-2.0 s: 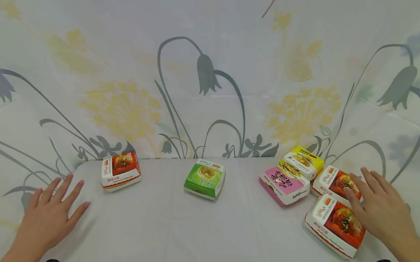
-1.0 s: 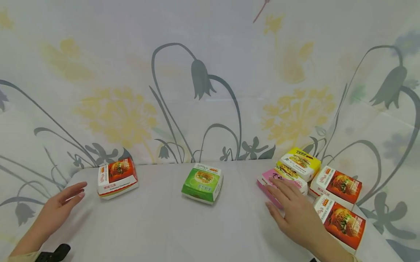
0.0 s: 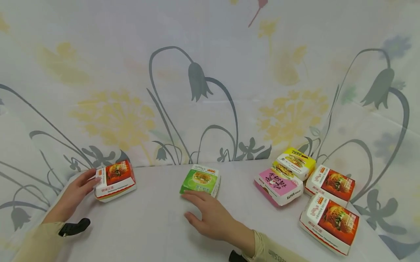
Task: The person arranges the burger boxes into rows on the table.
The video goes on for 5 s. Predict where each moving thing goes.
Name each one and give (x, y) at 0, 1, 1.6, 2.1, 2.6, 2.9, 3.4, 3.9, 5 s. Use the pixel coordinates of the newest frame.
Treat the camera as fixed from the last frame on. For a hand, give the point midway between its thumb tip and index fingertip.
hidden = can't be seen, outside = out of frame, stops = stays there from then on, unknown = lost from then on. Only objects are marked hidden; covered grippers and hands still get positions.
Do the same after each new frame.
red and white burger box: (115, 180) (130, 186) (139, 189) (143, 190) (147, 189) (150, 188) stops
left hand: (102, 172) (119, 181) (129, 182) (134, 182) (137, 181) (138, 182) (139, 185) stops
right hand: (185, 204) (166, 194) (158, 193) (156, 196) (162, 192) (165, 190) (167, 186) (162, 189) (163, 187)

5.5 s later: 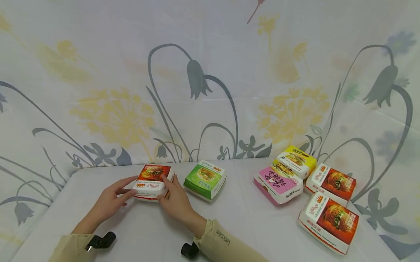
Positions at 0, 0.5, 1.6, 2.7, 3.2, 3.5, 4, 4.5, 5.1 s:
green and white burger box: (205, 180) (205, 180) (205, 180) (205, 180) (205, 180) (205, 180) (202, 180) (202, 182) (202, 190)
left hand: (141, 183) (142, 183) (144, 183) (144, 184) (144, 183) (144, 183) (141, 182) (141, 178) (158, 185)
right hand: (163, 184) (165, 182) (166, 181) (170, 175) (194, 160) (209, 157) (214, 167) (213, 171) (215, 178)

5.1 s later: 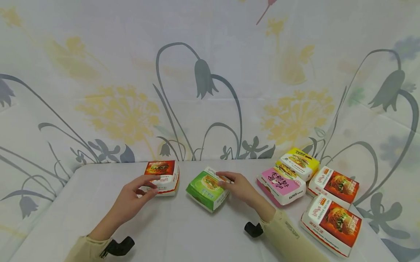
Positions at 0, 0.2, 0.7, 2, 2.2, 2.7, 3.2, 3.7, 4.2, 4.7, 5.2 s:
green and white burger box: (207, 189) (208, 191) (206, 202) (203, 212) (202, 214) (191, 219) (173, 222) (157, 222) (151, 222) (150, 226) (152, 227)
left hand: (162, 183) (171, 188) (187, 199) (185, 203) (182, 204) (175, 205) (158, 205) (143, 206) (145, 206) (147, 206) (150, 207)
right hand: (218, 178) (219, 180) (217, 189) (218, 201) (217, 203) (208, 210) (193, 218) (178, 218) (176, 226) (180, 222) (177, 220)

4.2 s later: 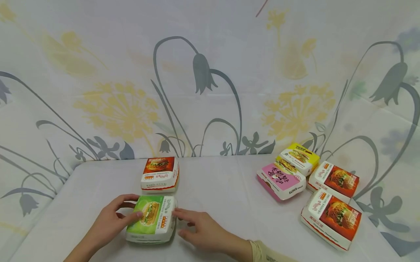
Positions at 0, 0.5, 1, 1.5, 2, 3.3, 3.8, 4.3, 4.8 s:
left hand: (145, 203) (148, 203) (151, 204) (154, 204) (145, 203) (148, 199) stops
right hand: (176, 222) (181, 219) (177, 216) (170, 209) (168, 211) (168, 209) (168, 211) (174, 208) (213, 187)

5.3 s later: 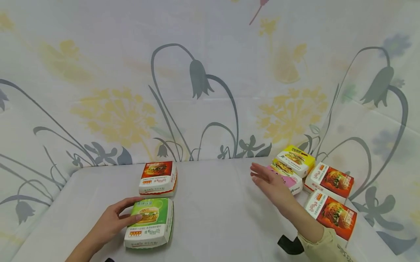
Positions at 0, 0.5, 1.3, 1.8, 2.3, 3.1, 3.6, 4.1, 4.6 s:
pink burger box: (282, 180) (282, 180) (278, 182) (271, 182) (266, 183) (248, 181) (235, 180) (226, 181) (221, 180)
right hand: (254, 170) (282, 156) (286, 166) (281, 169) (275, 174) (257, 174) (250, 175) (241, 177) (235, 178)

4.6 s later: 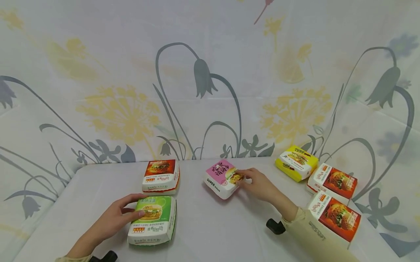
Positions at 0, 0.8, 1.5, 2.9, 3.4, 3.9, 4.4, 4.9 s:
pink burger box: (224, 179) (210, 178) stops
left hand: (150, 202) (174, 168) (202, 164) (206, 172) (205, 172) (203, 171) (205, 174) (206, 173)
right hand: (238, 177) (223, 169) (222, 166) (222, 163) (222, 164) (224, 171) (224, 175) (226, 177)

